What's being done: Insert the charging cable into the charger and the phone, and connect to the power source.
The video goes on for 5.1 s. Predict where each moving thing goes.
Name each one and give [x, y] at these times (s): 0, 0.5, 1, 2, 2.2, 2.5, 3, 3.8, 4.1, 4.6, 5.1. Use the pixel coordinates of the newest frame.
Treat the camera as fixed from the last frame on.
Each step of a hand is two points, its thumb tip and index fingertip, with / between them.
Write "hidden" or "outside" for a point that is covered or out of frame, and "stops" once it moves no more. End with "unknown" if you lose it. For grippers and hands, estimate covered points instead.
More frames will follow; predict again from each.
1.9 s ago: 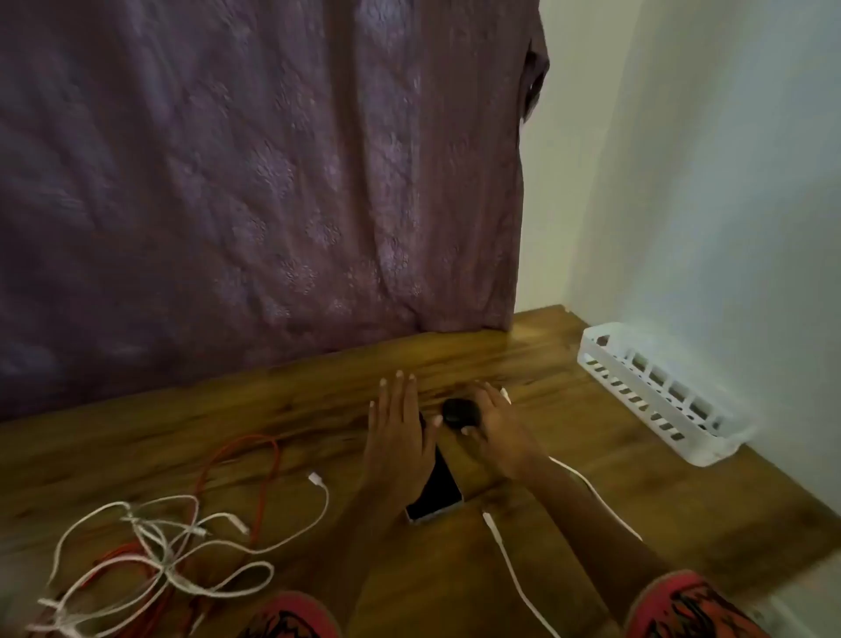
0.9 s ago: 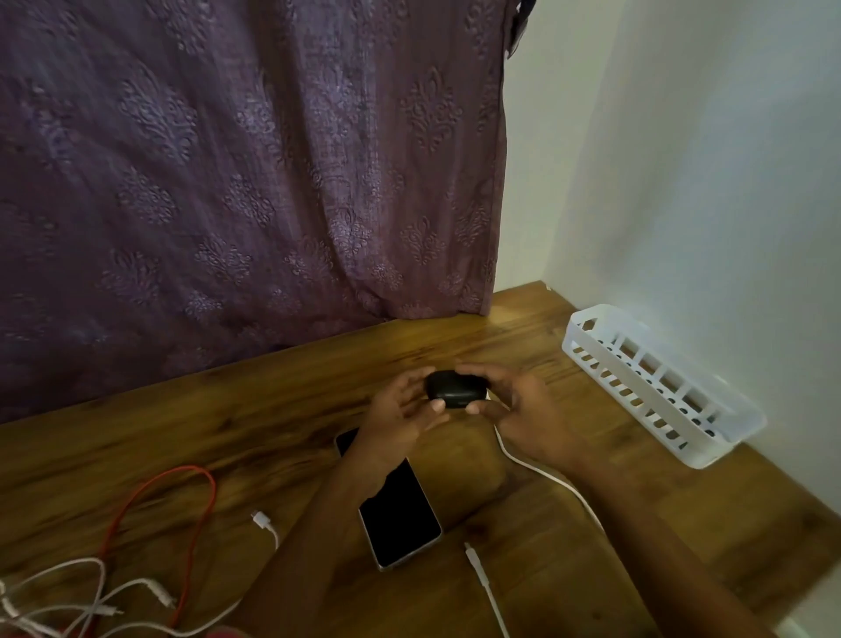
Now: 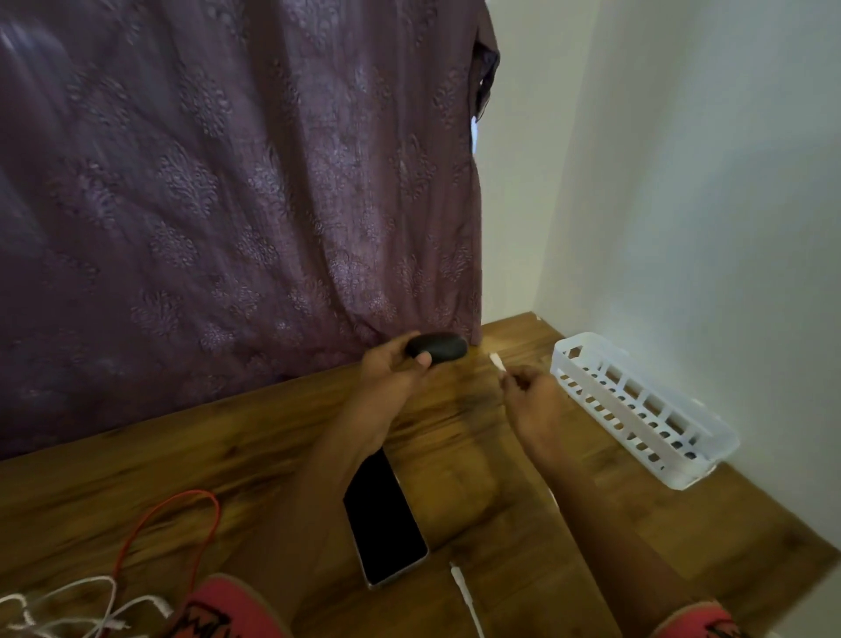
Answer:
black earbud case: [436, 347] [558, 156] [626, 114] [609, 150] [589, 171] [530, 274] [482, 401] [480, 410] stops
black smartphone: [382, 517] [382, 517] [382, 517] [382, 517] [382, 517] [382, 517] [382, 517] [382, 517] [397, 497] [400, 498] [529, 384]
white charging cable: [498, 363] [755, 456] [780, 170] [759, 195] [720, 215] [576, 295] [502, 415] [604, 528] stops
left hand: [430, 352]/[430, 327] [539, 178]/[539, 147] [602, 142]/[594, 99] [590, 161]/[579, 131] [572, 185]/[559, 155] [523, 289]/[510, 255] [479, 407]/[463, 390] [414, 431]/[402, 414] [352, 504]/[338, 491] [359, 494]/[364, 474] [438, 355]/[499, 351]
right hand: [509, 366]/[509, 362] [640, 176]/[636, 180] [676, 140]/[669, 153] [639, 184]/[635, 192] [616, 205]/[611, 213] [549, 299]/[545, 308] [497, 422]/[497, 432] [467, 443]/[477, 427] [417, 497]/[415, 483] [433, 503]/[416, 474] [532, 391]/[516, 362]

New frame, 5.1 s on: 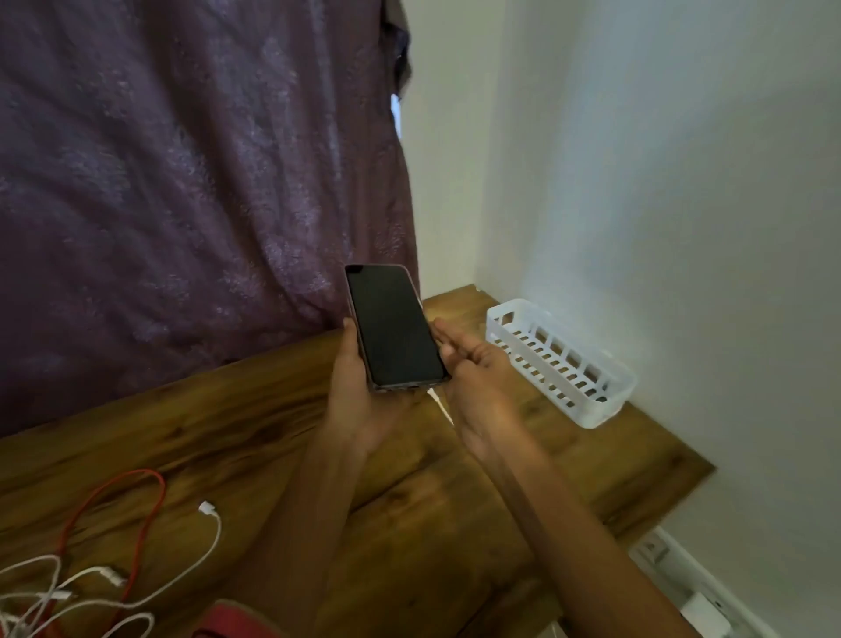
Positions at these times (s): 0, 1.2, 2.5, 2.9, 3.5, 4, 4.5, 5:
black smartphone: [396, 326] outside outside hidden hidden outside outside [569, 414]
white charging cable: hidden outside outside [660, 530] [652, 598] outside outside outside
left hand: [355, 319]/[412, 312] [545, 535]/[599, 533] [498, 616]/[568, 629] [592, 607]/[704, 635] [580, 496]/[670, 498] [534, 432]/[616, 427] [554, 411]/[631, 405] [441, 308]/[513, 302]
right hand: [441, 346]/[427, 322] outside [659, 635]/[658, 634] [700, 502]/[706, 499] [641, 459]/[619, 443] [676, 596]/[713, 547] [748, 436]/[755, 417] [616, 353]/[632, 369]

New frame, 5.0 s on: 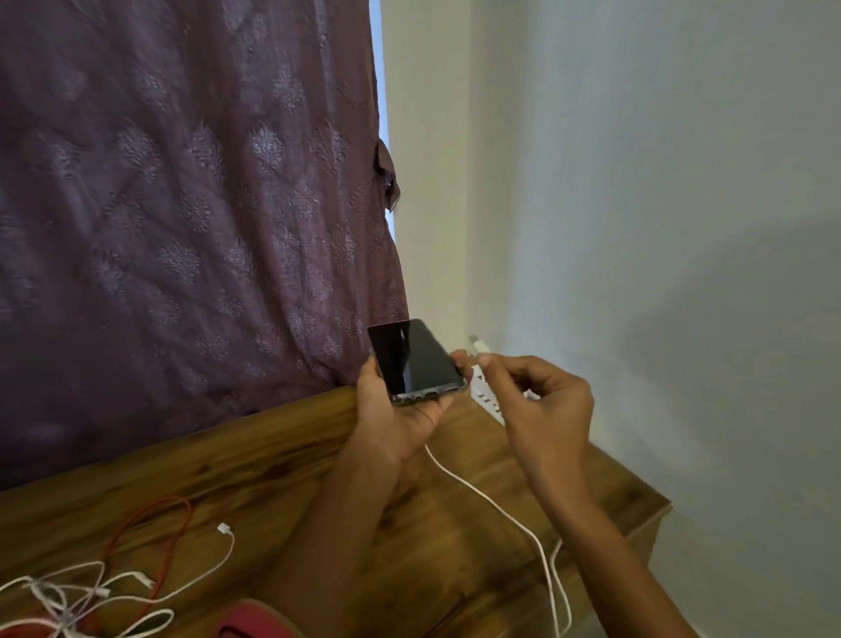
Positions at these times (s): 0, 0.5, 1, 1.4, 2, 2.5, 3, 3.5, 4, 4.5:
black smartphone: [415, 360] [350, 309] [350, 305] [359, 301] [360, 376] [359, 457] [362, 470] stops
white charging cable: [557, 572] [398, 364] [389, 361] [394, 361] [411, 500] [415, 590] [426, 603] [426, 607] outside outside
left hand: [395, 341]/[441, 336] [328, 283]/[367, 283] [323, 282]/[368, 286] [326, 284]/[381, 286] [330, 360]/[352, 367] [336, 448]/[330, 450] [339, 453]/[335, 457] [338, 453]/[331, 453] [467, 452]/[470, 450] [665, 558]/[668, 501]
right hand: [482, 355]/[480, 358] [356, 329]/[360, 343] [344, 320]/[345, 336] [361, 315]/[364, 326] [386, 386]/[383, 382] [388, 467]/[387, 460] [391, 470]/[390, 466] [390, 470]/[390, 466] [485, 459]/[476, 450] outside

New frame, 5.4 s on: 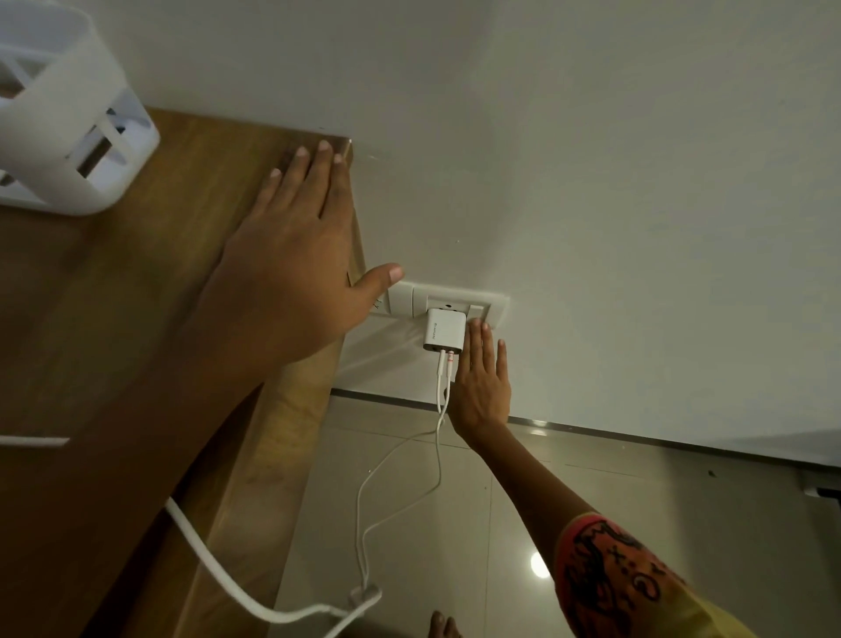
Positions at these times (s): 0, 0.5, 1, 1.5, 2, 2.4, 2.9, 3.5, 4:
white charging cable: [355, 614] [355, 614] [355, 614] [355, 614] [18, 628] outside hidden hidden hidden
left hand: [399, 257]/[336, 134] [400, 254]/[334, 131] [347, 290]/[257, 188] unknown
right hand: [455, 372]/[474, 322] [461, 378]/[472, 325] [448, 352]/[446, 268] unknown

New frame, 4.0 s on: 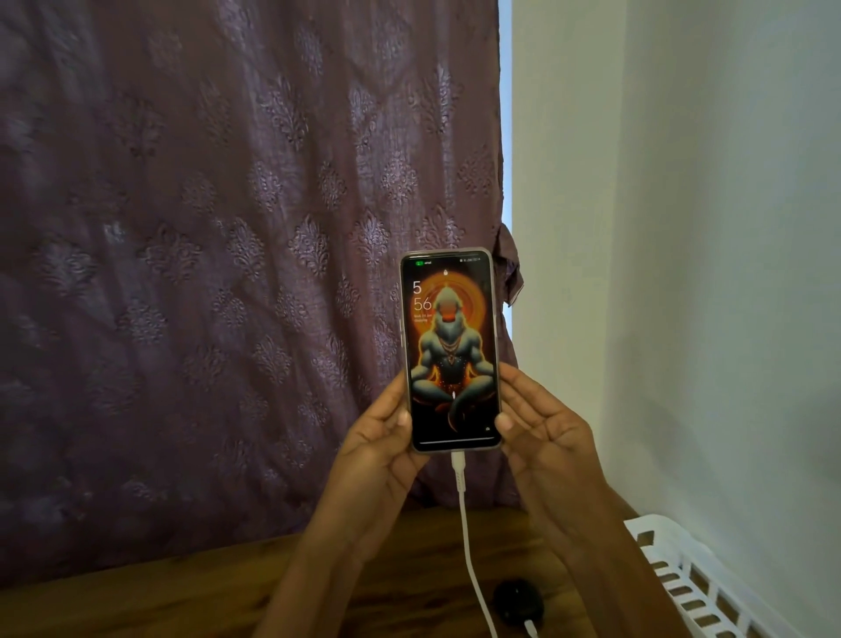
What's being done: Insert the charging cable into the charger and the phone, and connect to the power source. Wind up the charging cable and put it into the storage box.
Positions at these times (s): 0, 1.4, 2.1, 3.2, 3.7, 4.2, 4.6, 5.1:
black smartphone: [451, 350] [437, 364] [433, 372] [421, 430] [416, 542] [421, 612] [422, 622] [425, 626]
white charging cable: [468, 559] [441, 601] [432, 624] [412, 616] outside outside outside outside
left hand: [418, 413]/[428, 365] [403, 423]/[414, 375] [402, 430]/[412, 381] [401, 483]/[411, 440] [398, 610]/[408, 569] outside outside outside
right hand: [494, 413]/[497, 370] [484, 426]/[485, 384] [482, 430]/[484, 390] [473, 485]/[474, 441] [466, 610]/[456, 564] outside/[454, 632] outside outside

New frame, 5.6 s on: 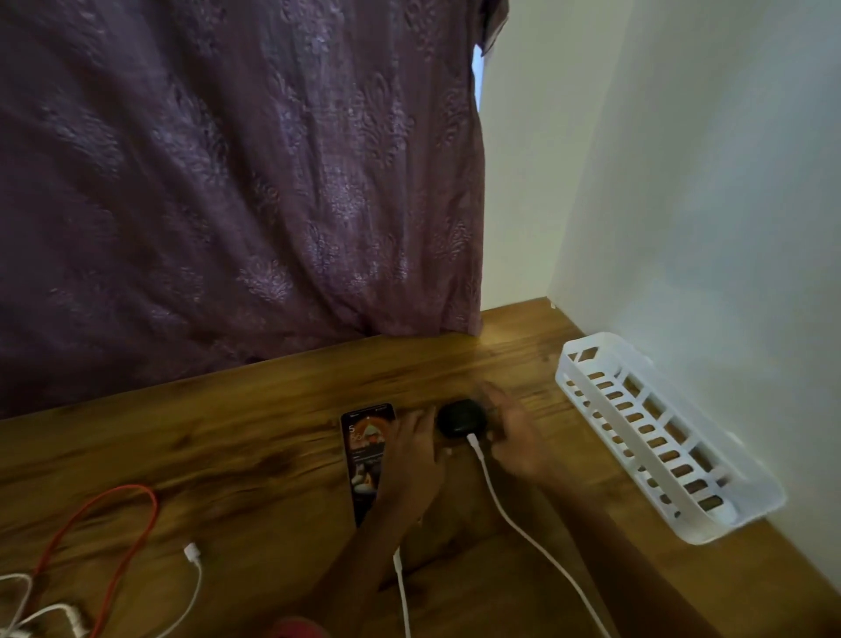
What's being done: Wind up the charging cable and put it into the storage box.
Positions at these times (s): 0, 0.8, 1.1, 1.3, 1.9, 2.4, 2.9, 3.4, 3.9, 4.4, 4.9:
black earbud case: [461, 418] [478, 340] [524, 245] [588, 172] [721, 120] [718, 133] [691, 142] [678, 137] [694, 135] [670, 158] [472, 354]
white charging cable: [539, 547] [522, 519] hidden hidden hidden hidden hidden hidden hidden hidden [538, 580]
left hand: [446, 435]/[428, 393] [458, 367]/[458, 310] [485, 288]/[495, 192] [519, 249]/[543, 101] [585, 234]/[663, 19] [583, 245]/[657, 42] [576, 245]/[635, 49] [565, 243]/[627, 40] [571, 249]/[640, 36] [562, 258]/[621, 62] [454, 388]/[444, 325]
right hand: [491, 435]/[478, 379] [491, 367]/[487, 308] [535, 286]/[551, 186] [579, 245]/[645, 97] [654, 227]/[818, 25] [644, 239]/[800, 42] [629, 240]/[768, 56] [623, 236]/[758, 51] [632, 236]/[776, 46] [616, 249]/[729, 83] [488, 388]/[484, 330]

